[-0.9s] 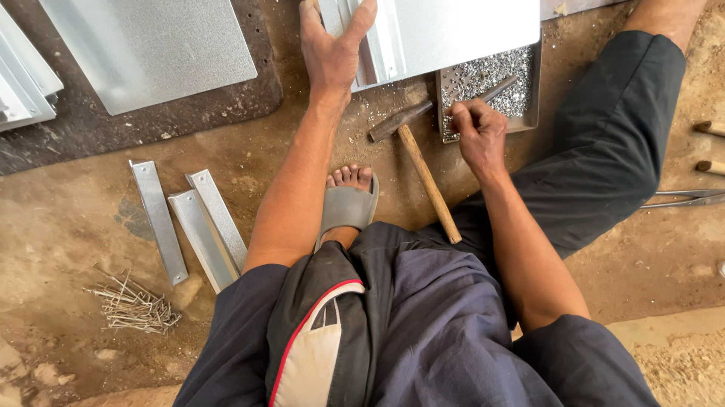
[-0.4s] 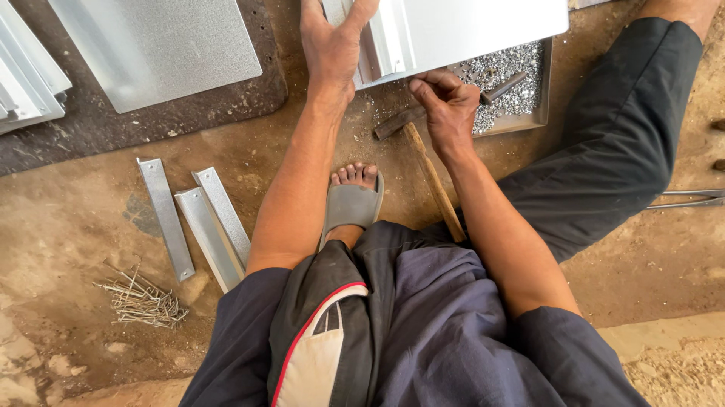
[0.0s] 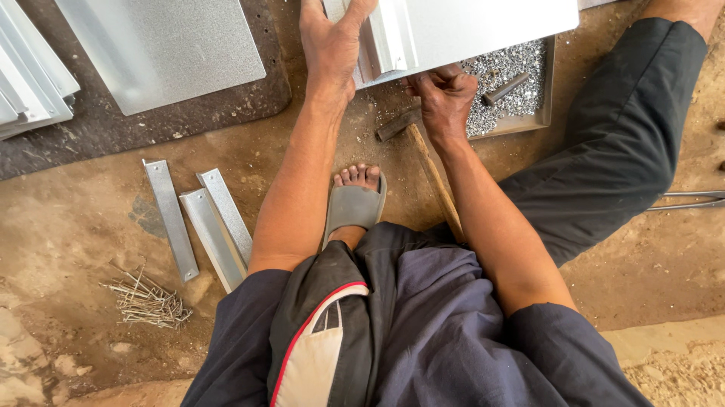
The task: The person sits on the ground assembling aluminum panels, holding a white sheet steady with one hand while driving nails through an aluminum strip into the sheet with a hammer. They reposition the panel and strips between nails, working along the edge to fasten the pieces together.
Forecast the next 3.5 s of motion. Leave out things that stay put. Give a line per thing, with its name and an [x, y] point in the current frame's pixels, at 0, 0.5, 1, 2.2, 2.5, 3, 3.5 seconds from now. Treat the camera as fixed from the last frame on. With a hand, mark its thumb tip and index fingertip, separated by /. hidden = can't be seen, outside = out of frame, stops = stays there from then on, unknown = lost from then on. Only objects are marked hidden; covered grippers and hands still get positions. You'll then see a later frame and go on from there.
white aluminum panel with strip: [455, 32] [443, 29] [449, 29] [453, 4] [453, 5] outside outside
wooden-handled hammer: [431, 168] [431, 168] [431, 168] [464, 102] [459, 101] [448, 108] [475, 106]
left hand: [374, 2]/outside [377, 5]/outside [378, 10]/outside outside [387, 3]/outside outside outside
right hand: [417, 67]/[413, 74] [459, 63]/[460, 81] [446, 86]/[452, 87] [469, 145]/[469, 164] [467, 137]/[463, 169] [462, 142]/[463, 158] [475, 141]/[475, 171]

